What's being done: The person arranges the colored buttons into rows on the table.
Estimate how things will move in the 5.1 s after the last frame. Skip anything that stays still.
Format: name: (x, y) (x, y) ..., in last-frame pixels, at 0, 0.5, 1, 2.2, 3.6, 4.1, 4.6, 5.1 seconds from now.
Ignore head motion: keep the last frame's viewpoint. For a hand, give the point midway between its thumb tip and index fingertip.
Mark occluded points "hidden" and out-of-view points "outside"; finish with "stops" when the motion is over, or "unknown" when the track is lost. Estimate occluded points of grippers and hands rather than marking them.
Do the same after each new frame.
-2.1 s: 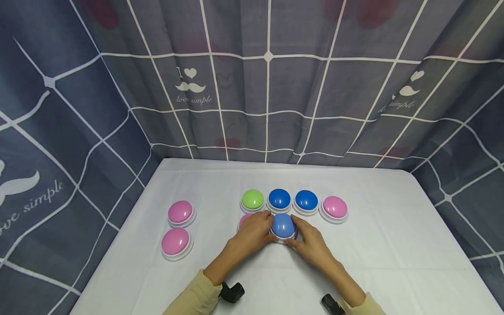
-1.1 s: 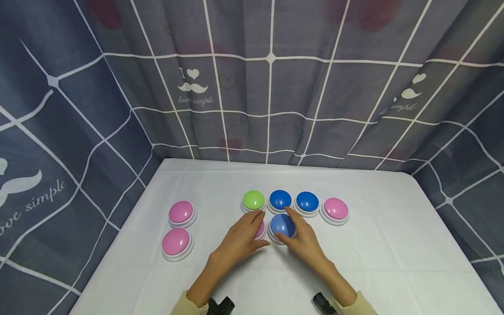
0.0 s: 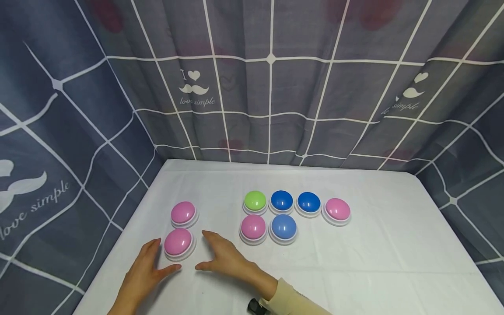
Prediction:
pink button: (179, 243) (179, 243) (180, 244) (253, 224) (318, 234) stops
left hand: (166, 256) (167, 256) (168, 254) (243, 233) (307, 241) (304, 241) stops
right hand: (196, 251) (184, 250) (182, 250) (257, 229) (324, 239) (320, 241) (320, 238) (321, 236)

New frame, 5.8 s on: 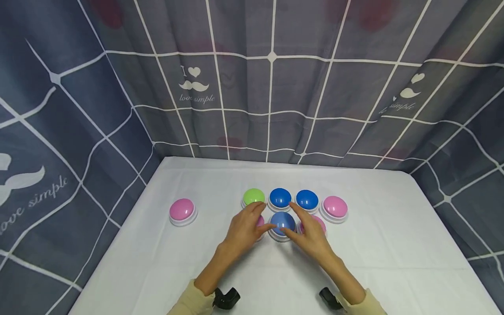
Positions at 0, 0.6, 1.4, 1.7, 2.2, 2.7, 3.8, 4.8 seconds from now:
pink button: (182, 211) (182, 211) (182, 211) (182, 211) (182, 210) (188, 208) (237, 206) (278, 213)
left hand: (268, 218) (171, 212) (172, 223) (172, 222) (174, 219) (179, 216) (229, 215) (271, 221)
right hand: (284, 219) (213, 218) (192, 217) (187, 215) (187, 214) (193, 209) (242, 211) (284, 220)

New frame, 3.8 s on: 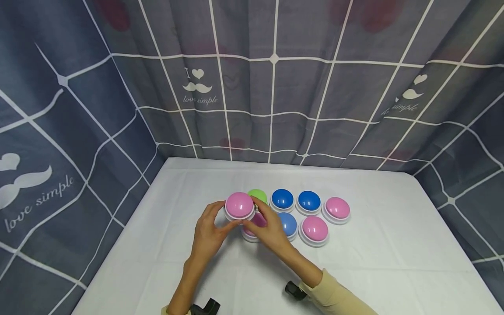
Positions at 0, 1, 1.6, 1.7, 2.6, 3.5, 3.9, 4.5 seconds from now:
pink button: (239, 207) (280, 213) (307, 219) (312, 221) (342, 232) (347, 236) stops
left hand: (231, 215) (272, 221) (300, 226) (306, 227) (335, 238) stops
right hand: (244, 211) (286, 220) (314, 227) (320, 229) (351, 240) stops

